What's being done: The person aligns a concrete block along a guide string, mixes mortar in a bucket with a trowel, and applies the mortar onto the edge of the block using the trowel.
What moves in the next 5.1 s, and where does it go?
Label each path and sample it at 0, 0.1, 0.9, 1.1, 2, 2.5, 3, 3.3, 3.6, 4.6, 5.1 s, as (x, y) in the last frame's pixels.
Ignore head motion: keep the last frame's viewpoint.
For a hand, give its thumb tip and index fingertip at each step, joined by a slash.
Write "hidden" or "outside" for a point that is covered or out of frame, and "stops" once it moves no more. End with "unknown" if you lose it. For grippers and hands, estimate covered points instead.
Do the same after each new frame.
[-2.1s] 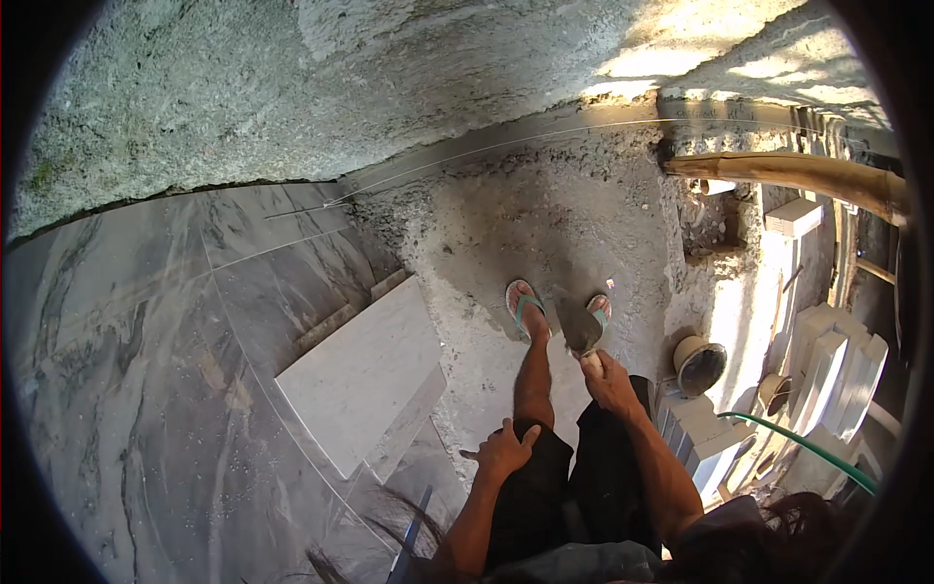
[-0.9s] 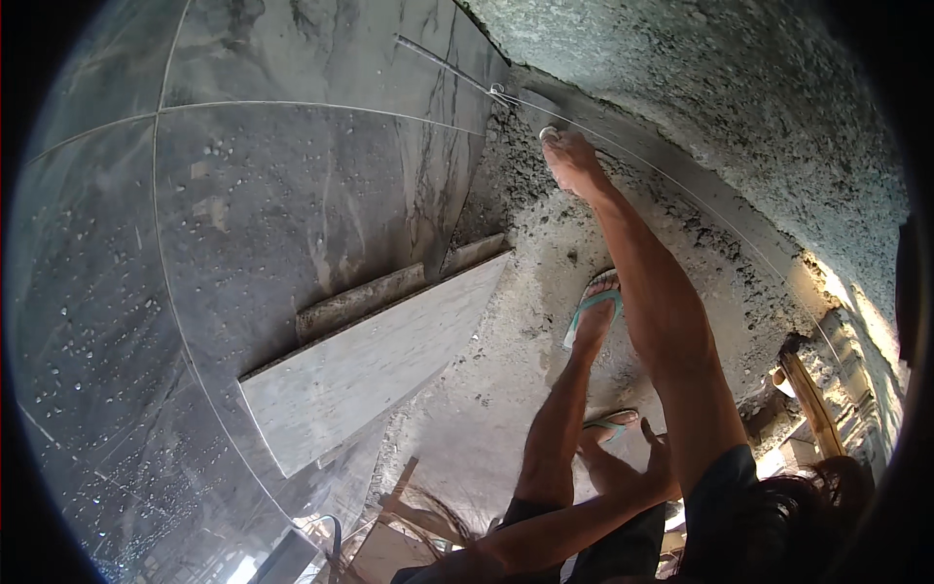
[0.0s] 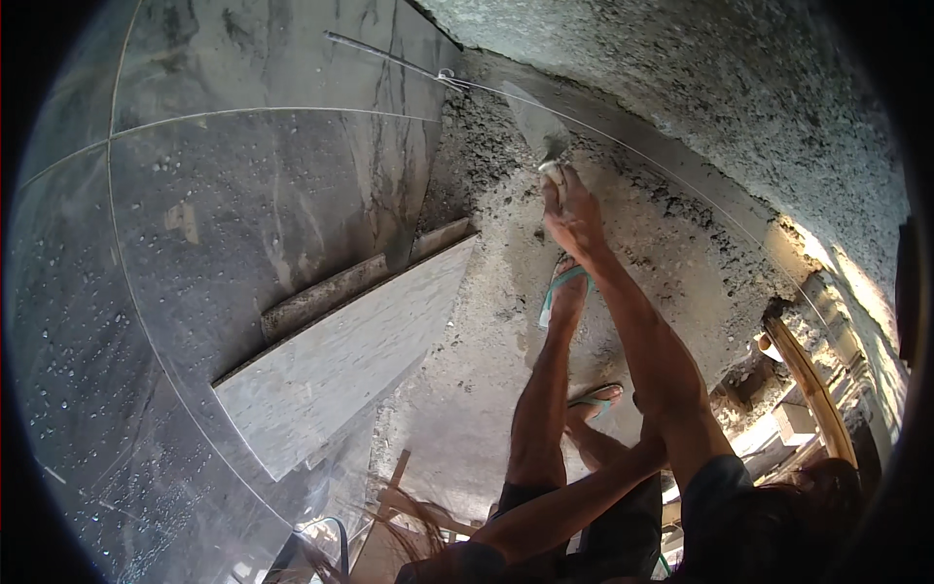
metal trowel with wooden handle: (543, 139) (580, 220) (648, 458) (613, 491) (560, 514) (512, 520) (537, 578) outside outside (599, 535) (600, 518)
left hand: (674, 457)/(670, 445) (670, 463)/(667, 450) (571, 471)/(584, 450) (579, 488)/(563, 455) (624, 511)/(639, 466) (583, 550)/(604, 503) outside/(632, 573) (618, 581)/(630, 574) (594, 567)/(605, 564) (583, 562)/(598, 558) (586, 563)/(599, 558)
right hand: (548, 186)/(554, 174) (576, 254)/(582, 226) (622, 482)/(616, 477) (591, 510)/(582, 506) (540, 526)/(530, 519) (493, 529)/(488, 517) (531, 583)/(526, 577) outside outside (609, 534)/(614, 530) (610, 516)/(613, 513)

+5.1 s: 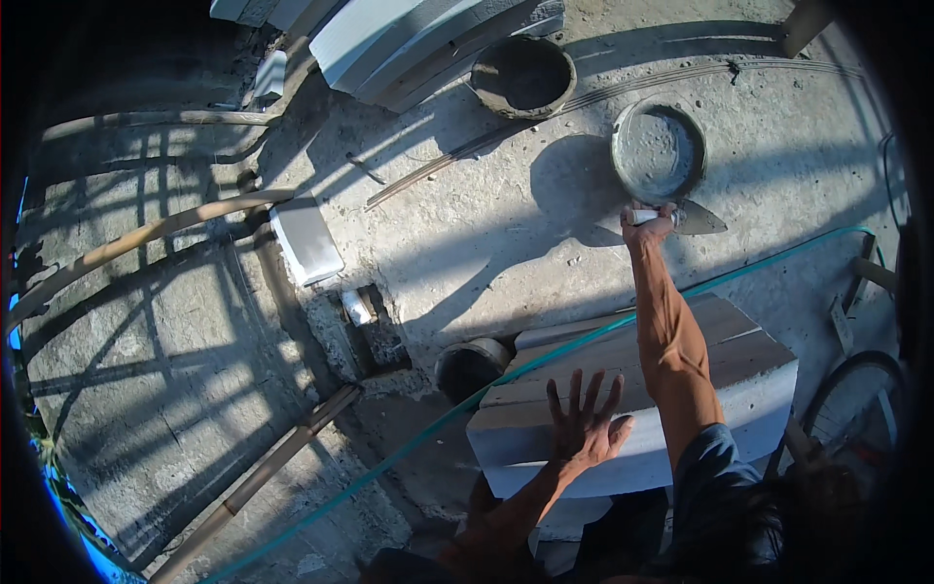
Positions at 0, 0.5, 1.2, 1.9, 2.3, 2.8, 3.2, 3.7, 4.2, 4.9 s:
metal trowel with wooden handle: (683, 219) (719, 140) (639, 105) (637, 115) (631, 136) (646, 134) (621, 147) hidden outside (400, 538)
pale bucket of gray mortar: (658, 150) (658, 195) (657, 193) (652, 196) (646, 202) (641, 202) (625, 231) (362, 542) outside (413, 556)
left hand: (630, 419)/(619, 380) (645, 421)/(633, 379) (646, 423)/(633, 381) (649, 420)/(634, 382) (646, 419)/(631, 384) (647, 416)/(628, 382) (653, 414)/(631, 377) (610, 484)/(610, 456) (466, 555)/(470, 543) (459, 568)/(469, 554)
right hand: (666, 204)/(656, 204) (693, 167)/(698, 164) (656, 141)/(665, 129) (657, 158)/(671, 140) (649, 182)/(663, 165) (654, 182)/(672, 187) (645, 197)/(666, 202) unknown

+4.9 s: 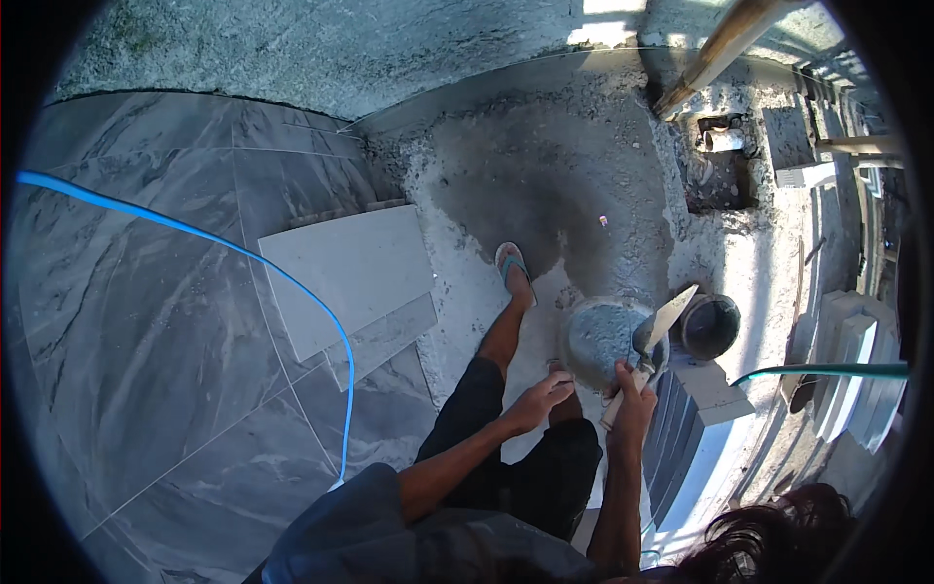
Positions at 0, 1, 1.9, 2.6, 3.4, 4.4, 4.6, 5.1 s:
metal trowel with wooden handle: (660, 330) (476, 163) (644, 176) (625, 150) (518, 153) (503, 178) (492, 177) (497, 187)
pale bucket of gray mortar: (610, 345) (467, 178) (477, 194) (475, 192) (489, 188) stops
left hand: (569, 395)/(569, 378) (465, 219)/(456, 222) (412, 193)/(427, 202) (411, 180)/(432, 196) (441, 176)/(442, 191) (438, 178)/(447, 190) stops
right hand: (621, 367)/(616, 364) (461, 192)/(463, 202) (644, 210)/(654, 204) (634, 173)/(636, 165) (550, 161)/(544, 146) (525, 168)/(524, 162) (510, 175)/(508, 166) (520, 182)/(515, 173)

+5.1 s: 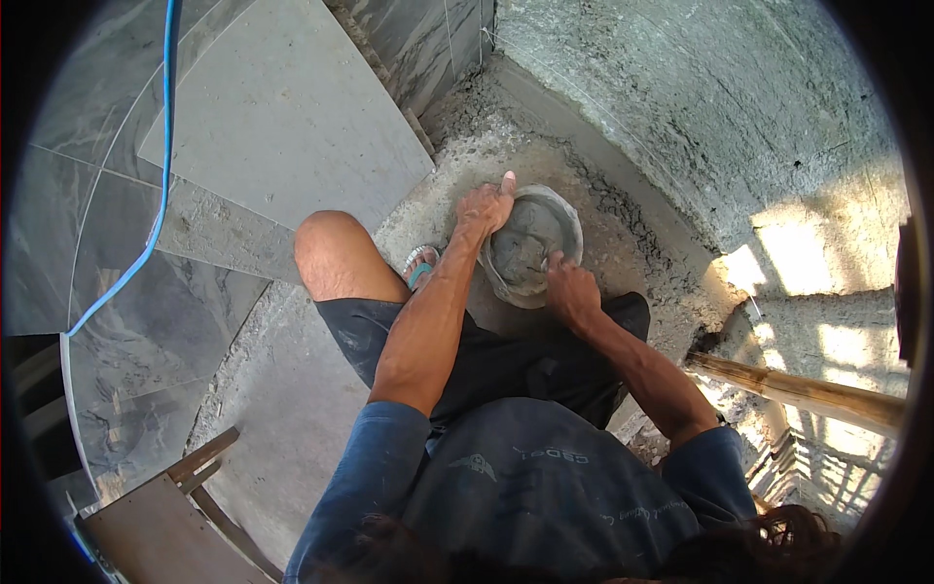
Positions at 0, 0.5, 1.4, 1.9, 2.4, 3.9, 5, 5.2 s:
metal trowel with wooden handle: (537, 255) (557, 248) (570, 261) (581, 263) (587, 271) (563, 244) (516, 215) (526, 216)
pale bucket of gray mortar: (531, 245) (532, 243) (533, 242) (534, 242) (531, 242) (504, 232) stops
right hand: (564, 280)/(569, 267) (572, 279)/(584, 271) (578, 304)/(590, 287) (586, 303)/(598, 296) (601, 303)/(609, 302) (566, 275)/(568, 271) (514, 219)/(517, 214) (513, 215)/(524, 212)

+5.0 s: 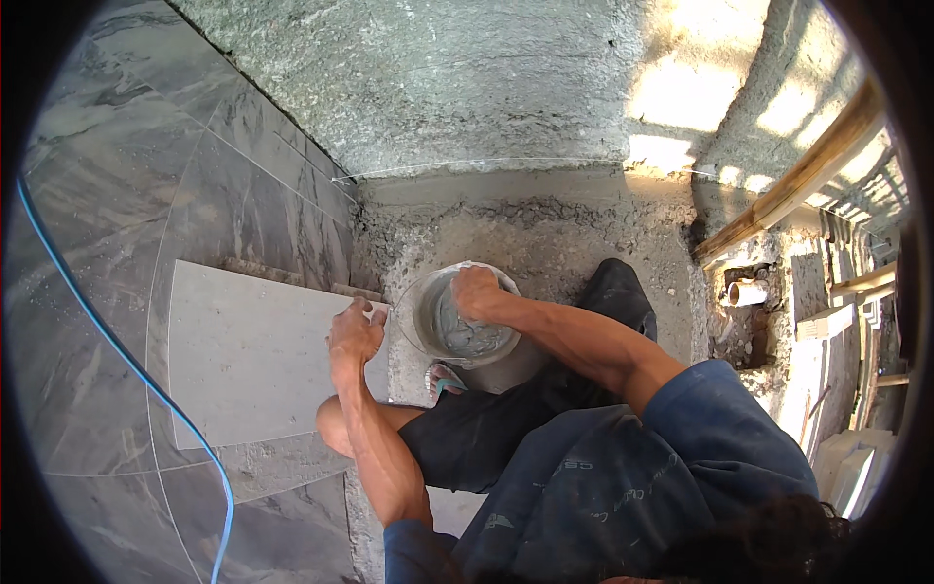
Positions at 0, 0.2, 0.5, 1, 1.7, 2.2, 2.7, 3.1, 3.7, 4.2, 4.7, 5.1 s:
metal trowel with wooden handle: (464, 299) (470, 294) (476, 294) (486, 293) stops
white concrete block: hidden hidden hidden outside outside outside outside outside outside (465, 570) (446, 529) (447, 522)
left hand: (381, 305)/(368, 305) (383, 299)/(372, 299) (379, 321)/(370, 327) (461, 356)/(440, 349) (589, 528)/(580, 506) (661, 582)/(645, 572) (692, 554)/(675, 549) (712, 581)/(694, 576) outside outside outside outside
right hand: (467, 301)/(467, 295) (463, 300)/(470, 290) (472, 276)/(493, 251) (658, 417)/(660, 416) outside outside outside outside outside (565, 425)/(536, 430) (521, 418)/(500, 422) (522, 419)/(503, 423)

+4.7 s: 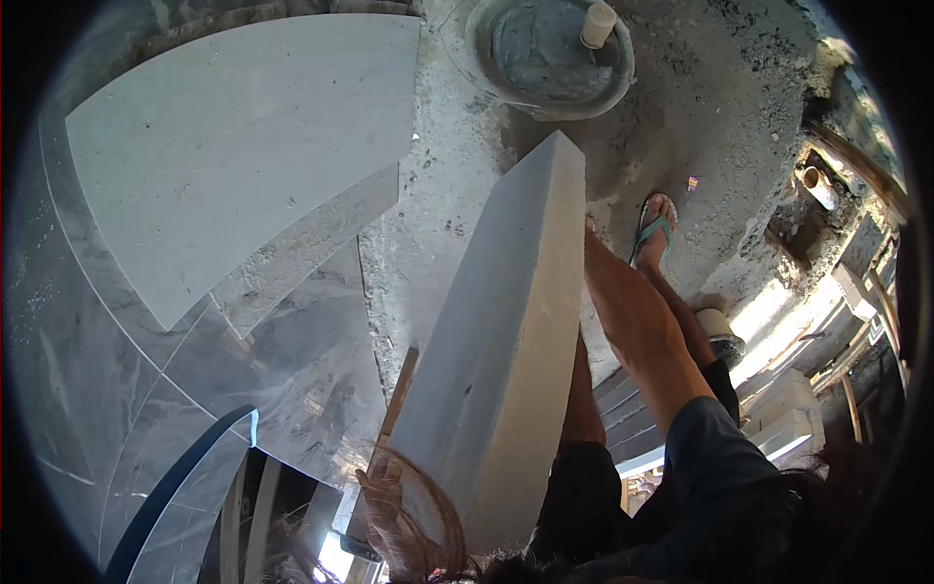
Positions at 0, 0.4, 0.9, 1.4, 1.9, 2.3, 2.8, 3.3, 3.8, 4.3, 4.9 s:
metal trowel with wooden handle: (595, 35) (595, 35) (595, 35) (595, 35) (595, 35) (595, 35) (595, 35) (595, 35) (599, 23) outside (566, 33)
white concrete block: (493, 343) (493, 331) (473, 338) (459, 344) (450, 381) (427, 400) (428, 407) (453, 423) (447, 468) (467, 502) (509, 486)
left hand: (446, 502)/(398, 478) (437, 481)/(394, 460) (416, 464)/(381, 451) (385, 450)/(360, 443) (416, 449)/(375, 429) (412, 452)/(374, 430) (429, 446)/(363, 426) (495, 477)/(411, 438) (466, 486)/(370, 441) (429, 474)/(356, 442) (427, 471)/(357, 440)
right hand: (577, 186)/(549, 182) (576, 187)/(552, 184) (515, 388)/(485, 324) (558, 199)/(546, 161) (504, 281)/(495, 221) (407, 583)/(347, 547) (731, 299)/(736, 304) (683, 110)/(684, 74) (597, 31)/(614, 9) outside (599, 34)/(590, 20)

